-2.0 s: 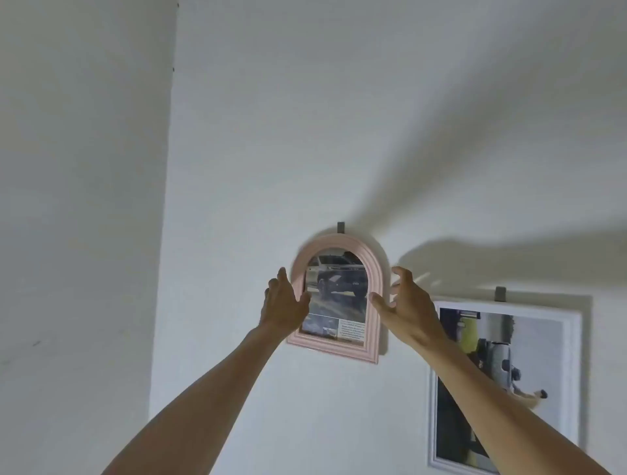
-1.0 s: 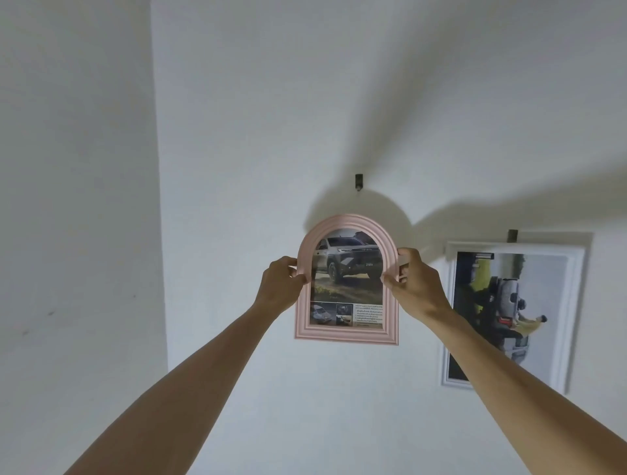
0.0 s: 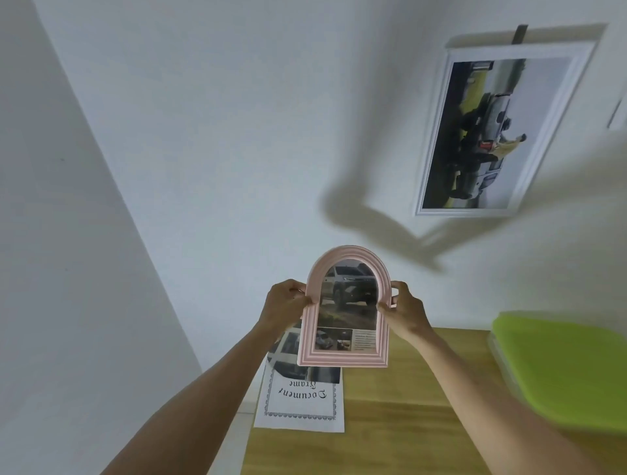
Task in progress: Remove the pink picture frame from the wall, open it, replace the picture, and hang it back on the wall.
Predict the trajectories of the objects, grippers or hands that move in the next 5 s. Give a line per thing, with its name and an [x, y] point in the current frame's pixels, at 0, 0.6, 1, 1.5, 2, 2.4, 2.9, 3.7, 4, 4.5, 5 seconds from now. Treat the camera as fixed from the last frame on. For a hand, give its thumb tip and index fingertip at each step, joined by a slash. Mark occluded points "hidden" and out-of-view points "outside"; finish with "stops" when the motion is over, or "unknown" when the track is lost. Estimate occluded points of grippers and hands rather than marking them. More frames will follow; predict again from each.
pink arched picture frame: [347, 309] [372, 323] [387, 337] [389, 343] [381, 350] [377, 367] [372, 362] [379, 358] [384, 362] [385, 374] [375, 392]
brown arched backing board: hidden hidden [394, 336] [397, 341] [389, 348] [385, 365] [379, 360] [386, 356] [395, 358] [403, 368] [455, 378]
arched brochure picture of silver truck and dashboard: [347, 307] hidden hidden hidden hidden hidden hidden hidden [346, 361] [351, 372] [374, 387]
left hand: [317, 300]/[309, 291] [381, 326]/[374, 315] [372, 313]/[351, 285] [358, 324]/[356, 298] [351, 329]/[348, 305] [346, 342]/[349, 314] [337, 344]/[331, 322] [344, 351]/[331, 332] [355, 362]/[345, 335] [353, 380]/[345, 344] [344, 393]/[337, 359]
right hand: [379, 304]/[390, 287] [374, 297]/[385, 290] [423, 307]/[409, 285] [424, 305]/[408, 279] [403, 309]/[387, 287] [398, 307]/[390, 304] [396, 314]/[385, 303] [414, 349]/[415, 348] [426, 353]/[422, 356] [436, 370]/[432, 358] [498, 390]/[490, 367]

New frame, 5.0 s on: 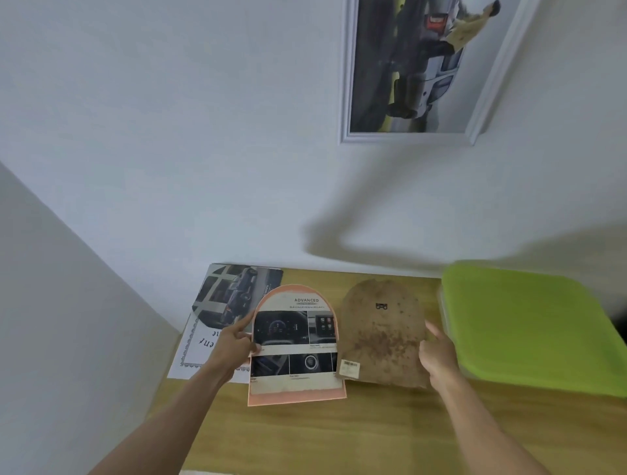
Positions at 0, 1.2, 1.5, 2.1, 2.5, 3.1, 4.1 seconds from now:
pink arched picture frame: [296, 346] [313, 351] stops
brown arched backing board: [383, 334] [405, 343] stops
arched brochure picture of silver truck and dashboard: [295, 342] [313, 348] [312, 349] [309, 349] [313, 354] [328, 362] [510, 461]
left hand: [256, 350]/[256, 313] [271, 351]/[284, 333] [283, 356]/[278, 345] [295, 353]/[285, 345] [292, 358]/[282, 348] [293, 349]/[295, 357] [464, 445]/[462, 444]
right hand: [428, 346]/[427, 321] [356, 358]/[352, 345] [346, 356]/[349, 333] [331, 350]/[340, 344] [331, 346]/[344, 336] [354, 357]/[350, 345] [542, 461]/[553, 442]

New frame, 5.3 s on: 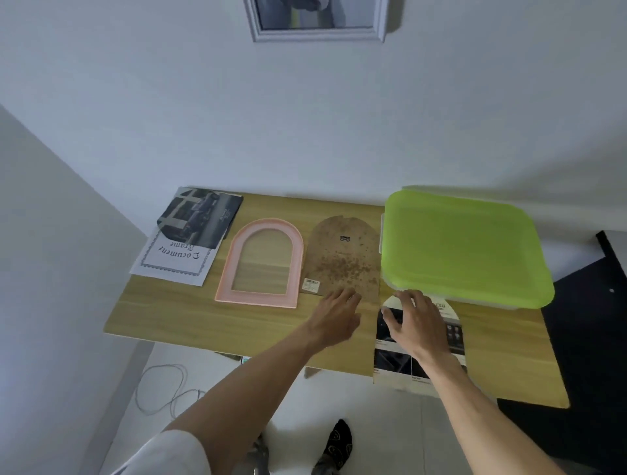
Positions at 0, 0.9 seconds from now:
left hand: [358, 314]/[356, 299] [182, 240]/[179, 220]
right hand: [386, 315]/[399, 304] [199, 239]/[212, 219]

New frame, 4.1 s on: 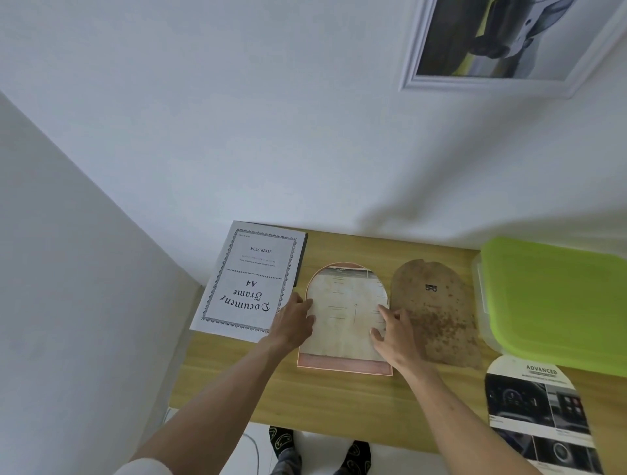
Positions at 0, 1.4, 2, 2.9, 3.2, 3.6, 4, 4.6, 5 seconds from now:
brown arched backing board: [435, 313] [435, 313] [448, 314] [445, 323] [443, 320] [374, 310] [330, 312] [327, 316] [327, 318]
left hand: [313, 314]/[311, 300] [398, 309]/[395, 288] [425, 313]/[412, 301] [411, 302]/[405, 302] [405, 311]/[408, 306] [339, 315]/[347, 282] [287, 324]/[295, 277] [286, 326]/[292, 298] [283, 321]/[282, 323]
right hand: [373, 329]/[380, 305] [433, 326]/[444, 312] [446, 346]/[466, 329] [481, 361]/[486, 336] [479, 361]/[485, 331] [400, 336]/[416, 318] [364, 342]/[376, 317] [362, 344]/[377, 319] [362, 341]/[369, 327]

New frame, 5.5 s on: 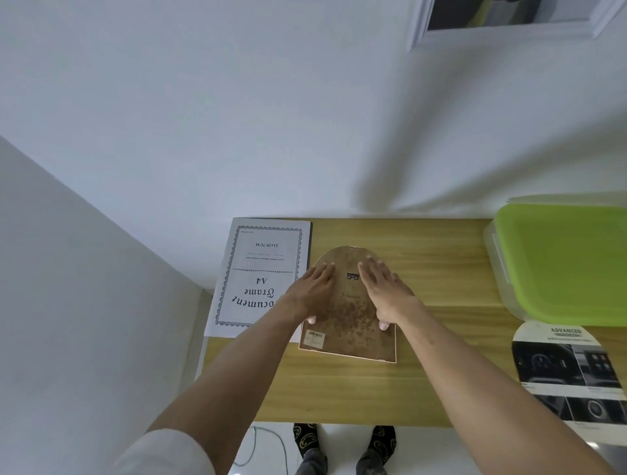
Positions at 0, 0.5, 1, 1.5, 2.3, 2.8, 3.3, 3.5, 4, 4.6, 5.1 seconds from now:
pink arched picture frame: [348, 306] [348, 306] [348, 306] [354, 309] [379, 264] [423, 235] outside outside outside outside outside
brown arched backing board: [348, 306] [349, 305] [349, 305] [353, 309] [388, 270] hidden hidden hidden hidden hidden hidden
arched picture of dark pickup truck: hidden hidden hidden hidden hidden [417, 206] outside outside outside outside outside
left hand: [314, 316]/[332, 266] [314, 317]/[340, 257] [314, 319]/[337, 255] [325, 289]/[320, 268] [383, 254]/[374, 243] [542, 248]/[517, 184] unknown
right hand: [384, 324]/[365, 260] [382, 326]/[362, 259] [383, 325]/[363, 261] [390, 297]/[399, 293] [415, 215]/[404, 213] [575, 110]/[542, 101] unknown

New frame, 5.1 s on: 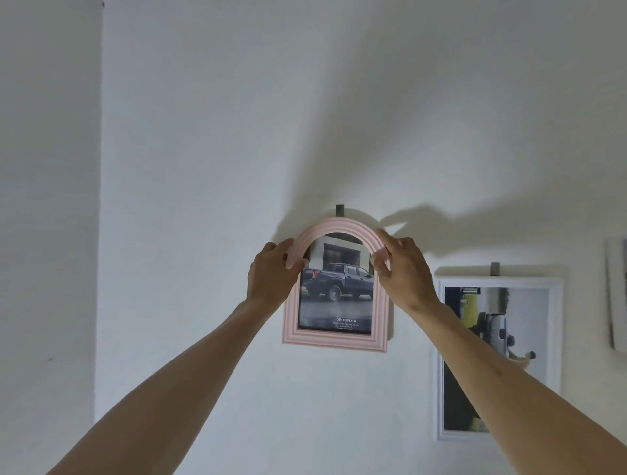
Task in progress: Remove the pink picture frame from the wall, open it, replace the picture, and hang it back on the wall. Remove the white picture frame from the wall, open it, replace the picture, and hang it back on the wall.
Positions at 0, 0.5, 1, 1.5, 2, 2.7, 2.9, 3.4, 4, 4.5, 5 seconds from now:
white rectangular picture frame: [499, 358] [499, 358] [499, 358] [500, 355] [502, 372] outside outside outside outside outside outside
left hand: [305, 257]/[296, 242] [316, 260]/[299, 242] [447, 313]/[425, 289] [458, 339]/[443, 327] [459, 355]/[446, 347] outside outside outside outside outside outside
right hand: [380, 264]/[376, 230] [411, 247]/[415, 224] [536, 288]/[554, 262] [563, 329]/[568, 298] [568, 342]/[570, 308] outside outside outside outside outside outside

